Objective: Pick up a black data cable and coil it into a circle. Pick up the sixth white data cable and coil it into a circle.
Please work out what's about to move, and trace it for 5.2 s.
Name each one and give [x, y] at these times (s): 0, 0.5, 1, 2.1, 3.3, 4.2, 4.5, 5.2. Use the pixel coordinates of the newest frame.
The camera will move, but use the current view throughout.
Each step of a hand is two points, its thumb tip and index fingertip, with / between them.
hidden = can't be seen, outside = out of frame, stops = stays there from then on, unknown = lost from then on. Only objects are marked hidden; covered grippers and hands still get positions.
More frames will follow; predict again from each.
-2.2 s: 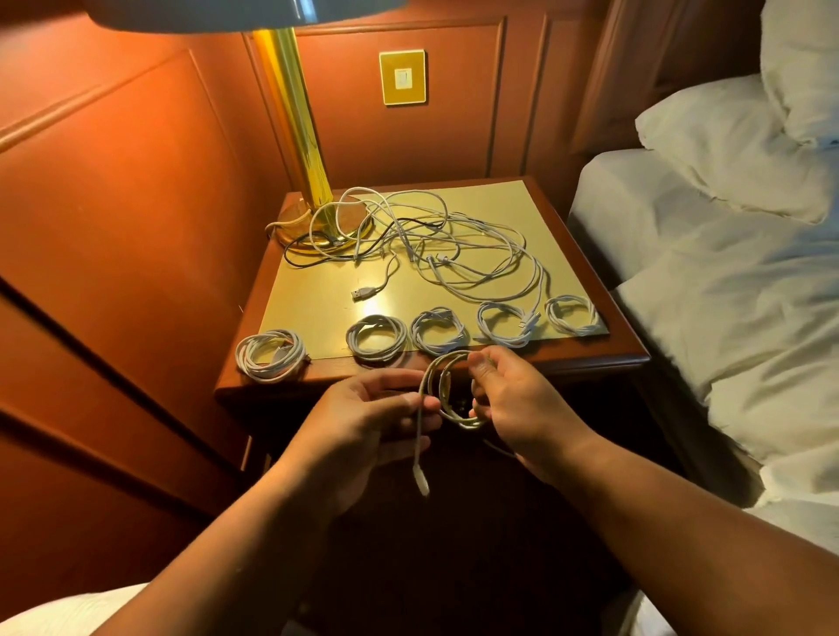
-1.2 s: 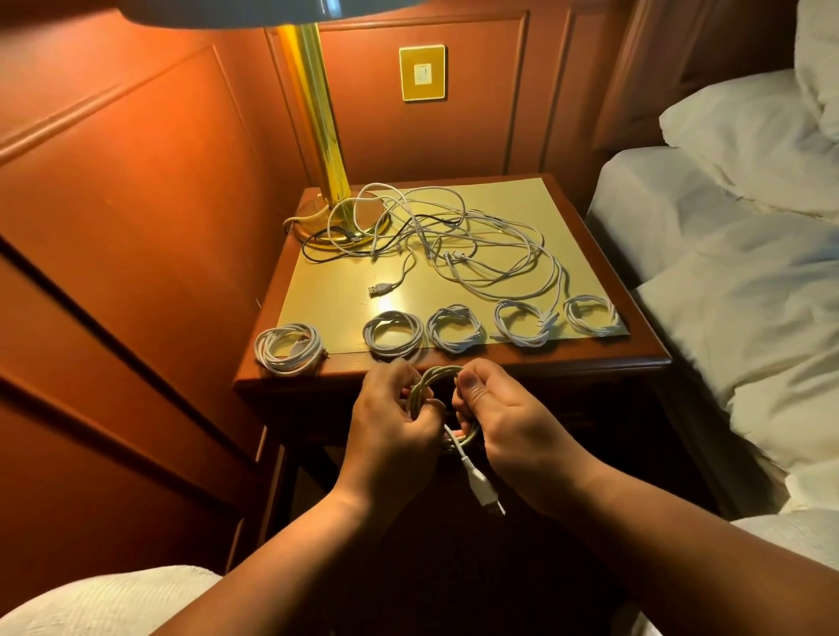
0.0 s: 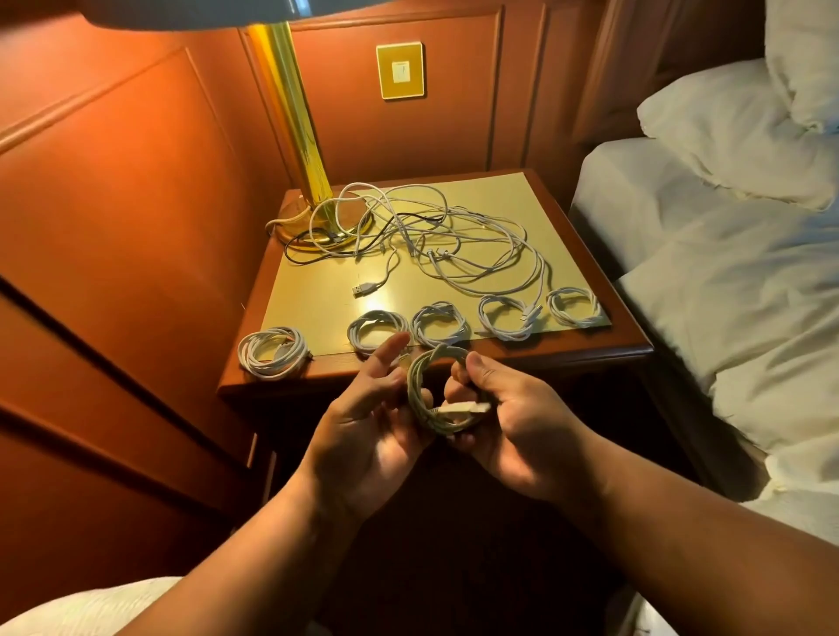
cream-white data cable: [443, 389] [463, 365] [478, 366] [431, 373] [416, 391] [448, 394] [419, 360] [325, 297]
left hand: [420, 386]/[417, 332] [420, 393]/[440, 386] [468, 420]/[472, 376] [415, 365]/[419, 377] [416, 378]/[406, 381] [466, 425]/[410, 329] [439, 404]/[410, 286] [339, 321]/[326, 260]
right hand: [468, 351]/[457, 376] [492, 335]/[472, 354] [497, 333]/[473, 342] [418, 410]/[427, 395] [422, 401]/[435, 418] [467, 367]/[465, 353] [434, 328]/[438, 314] [365, 342]/[368, 302]

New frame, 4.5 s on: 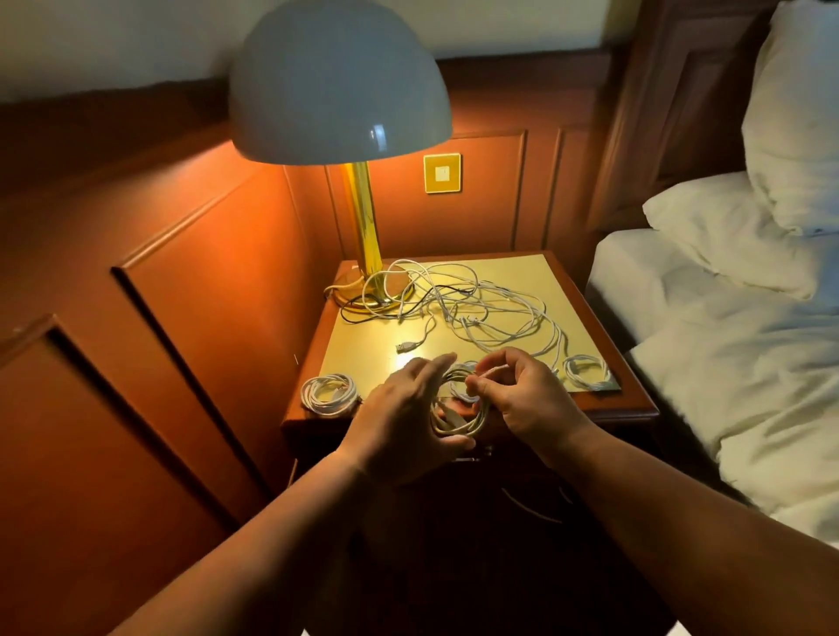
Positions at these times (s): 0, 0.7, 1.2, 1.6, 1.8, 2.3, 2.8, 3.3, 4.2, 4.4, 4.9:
cream-white data cable: [458, 403] [375, 351] [389, 375] [394, 381] [390, 373] [384, 386] [381, 387] [381, 387] hidden hidden hidden
white data cable: [446, 304] [446, 304] [446, 304] [446, 304] [446, 304] [446, 304] [446, 304] [443, 305] [465, 294] [475, 284] [485, 318]
left hand: [471, 442]/[452, 345] [385, 372]/[377, 321] [404, 394]/[396, 343] [408, 399]/[394, 352] [401, 390]/[389, 347] [396, 407]/[390, 356] [405, 345]/[394, 326] [427, 320]/[422, 326] [460, 299]/[459, 309] [464, 301]/[468, 310] [459, 302]/[460, 311]
right hand: [470, 379]/[473, 369] [408, 390]/[410, 357] [428, 402]/[432, 387] [443, 402]/[441, 383] [447, 405]/[444, 389] [442, 403]/[438, 378] [438, 383]/[440, 360] [466, 338]/[468, 340] [486, 270]/[469, 273] [505, 257]/[483, 261] [503, 342]/[517, 342]

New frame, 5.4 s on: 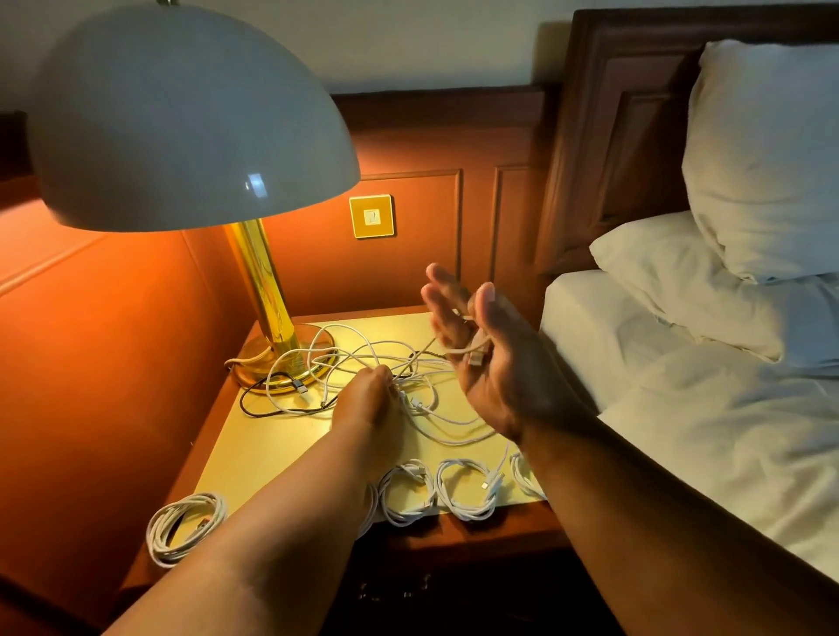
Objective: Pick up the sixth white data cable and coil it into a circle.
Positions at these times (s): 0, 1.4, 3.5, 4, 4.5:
white data cable: [426, 365] [418, 366] [405, 313] [389, 301] [382, 288]
left hand: [389, 387]/[390, 389] [390, 372]/[386, 368] [379, 250]/[393, 247] unknown
right hand: [484, 281]/[438, 275] [432, 312]/[439, 356] [378, 412]/[402, 391] [366, 354]/[396, 331] [393, 334]/[393, 351]

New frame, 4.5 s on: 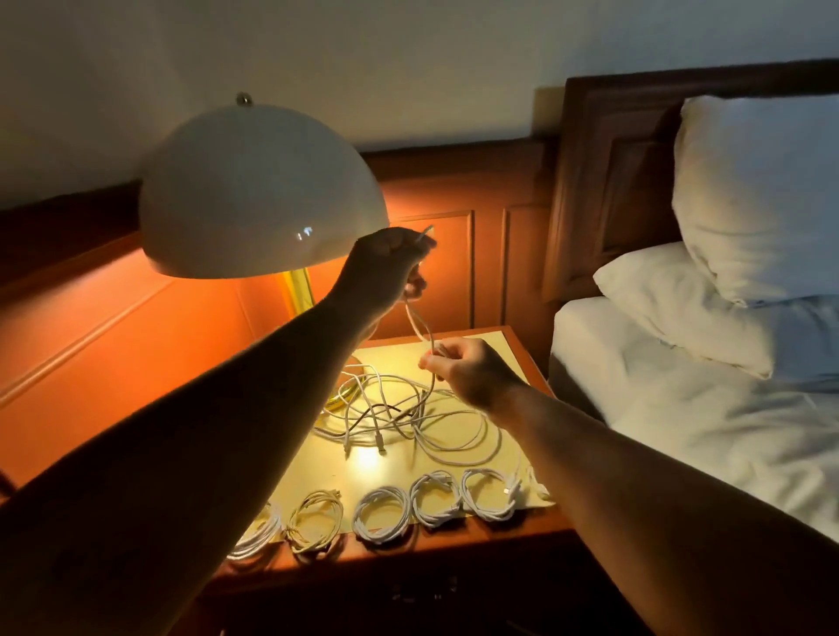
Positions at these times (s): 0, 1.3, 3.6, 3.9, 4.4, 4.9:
white data cable: [416, 319] outside outside outside outside outside
left hand: [421, 247]/[432, 253] [425, 633]/outside outside [388, 485]/[400, 490] [310, 494]/outside [291, 520]/[385, 570]
right hand: [423, 356]/[423, 370] [479, 605]/outside [466, 581]/[473, 610] [440, 623]/outside [438, 615]/outside outside

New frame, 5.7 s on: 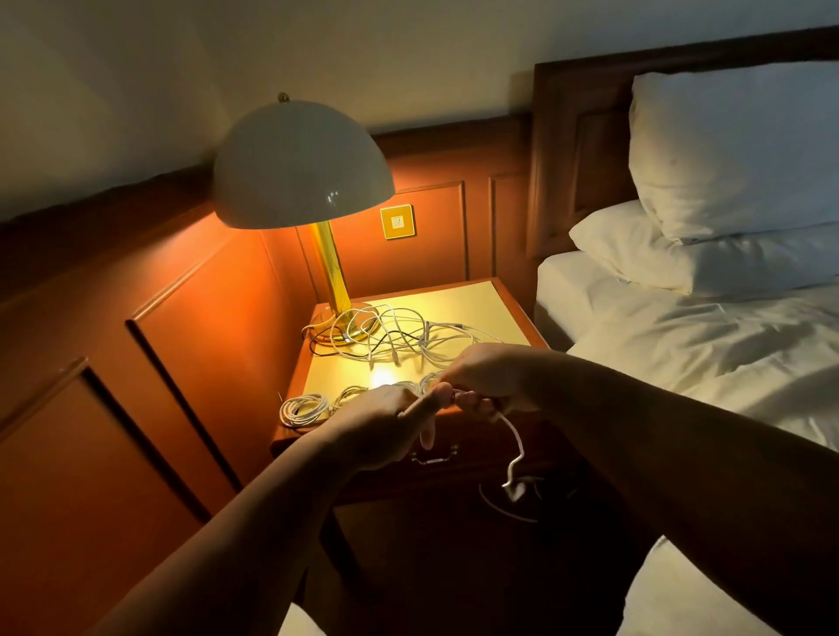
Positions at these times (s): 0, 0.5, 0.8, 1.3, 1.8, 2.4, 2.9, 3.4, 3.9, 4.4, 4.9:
white data cable: [452, 404] [396, 395] [406, 388] [418, 389] [390, 400] [400, 382] [396, 385] [396, 376] [400, 370] [407, 359] [425, 349]
left hand: [448, 384]/[433, 446] [353, 334]/[382, 338] [388, 323]/[401, 373] [408, 358]/[426, 393] [371, 347]/[376, 366] [391, 327]/[381, 376] [387, 335]/[389, 374] [380, 313]/[379, 369] [370, 306]/[379, 365] [349, 311]/[390, 343] [401, 358]/[424, 369]
right hand: [435, 386]/[442, 404] [405, 412]/[427, 446] [426, 404]/[460, 413] [425, 382]/[420, 405] [408, 410]/[415, 424] [418, 375]/[406, 383] [408, 400]/[402, 382] [394, 372]/[391, 390] [382, 394]/[386, 395] [399, 378]/[392, 395] [407, 368]/[398, 374]

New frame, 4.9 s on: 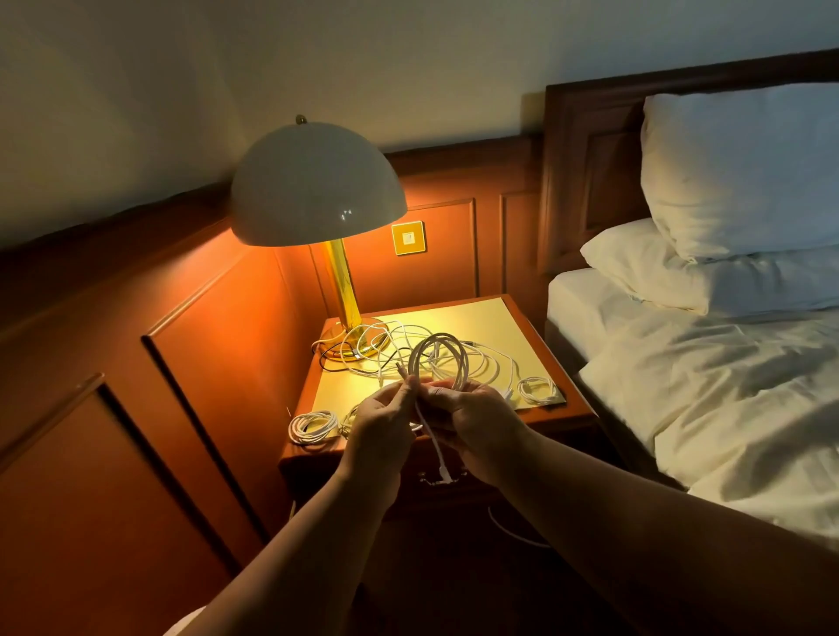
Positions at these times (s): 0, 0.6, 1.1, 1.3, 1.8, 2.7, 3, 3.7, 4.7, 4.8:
white data cable: [438, 370] [443, 453] [439, 412] [449, 397] [452, 411] [439, 400] [445, 397] [449, 389] [416, 384] [421, 381]
left hand: [414, 379]/[436, 390] [431, 420]/[430, 437] [431, 389]/[430, 374] [421, 405]/[419, 383] [394, 383]/[400, 377] [445, 405]/[431, 364] [424, 405]/[411, 366] [401, 377]/[400, 356] [413, 378]/[404, 366] [417, 387]/[405, 361]
right hand: [420, 390]/[410, 395] [427, 420]/[421, 407] [437, 380]/[432, 381] [455, 366]/[451, 367] [455, 380]/[449, 382] [450, 369]/[445, 370] [461, 363]/[456, 362] [465, 360]/[461, 361] [452, 375]/[440, 373] [455, 368]/[442, 365]

